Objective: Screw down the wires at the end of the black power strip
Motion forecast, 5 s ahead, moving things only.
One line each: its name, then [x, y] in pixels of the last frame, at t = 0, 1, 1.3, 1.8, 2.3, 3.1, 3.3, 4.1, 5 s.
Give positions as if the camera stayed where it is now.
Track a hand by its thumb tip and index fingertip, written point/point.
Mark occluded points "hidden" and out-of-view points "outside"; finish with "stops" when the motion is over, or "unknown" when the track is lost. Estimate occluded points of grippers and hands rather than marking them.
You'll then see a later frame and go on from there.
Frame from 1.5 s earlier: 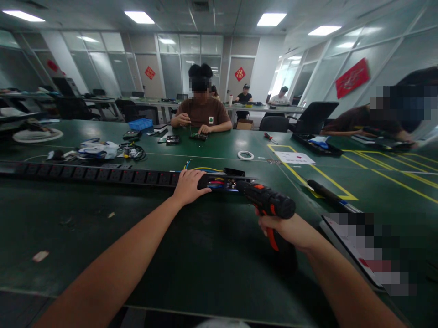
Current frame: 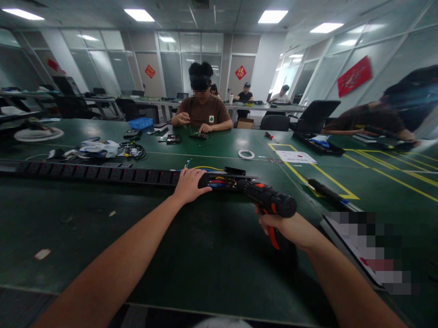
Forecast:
right hand: [261, 223]/[257, 214] [261, 222]/[258, 215] [261, 223]/[258, 215] [260, 221]/[254, 212] [257, 218]/[255, 213] [257, 216]/[257, 211] [258, 214]/[258, 211] [263, 217]/[259, 212] [263, 218]/[259, 212]

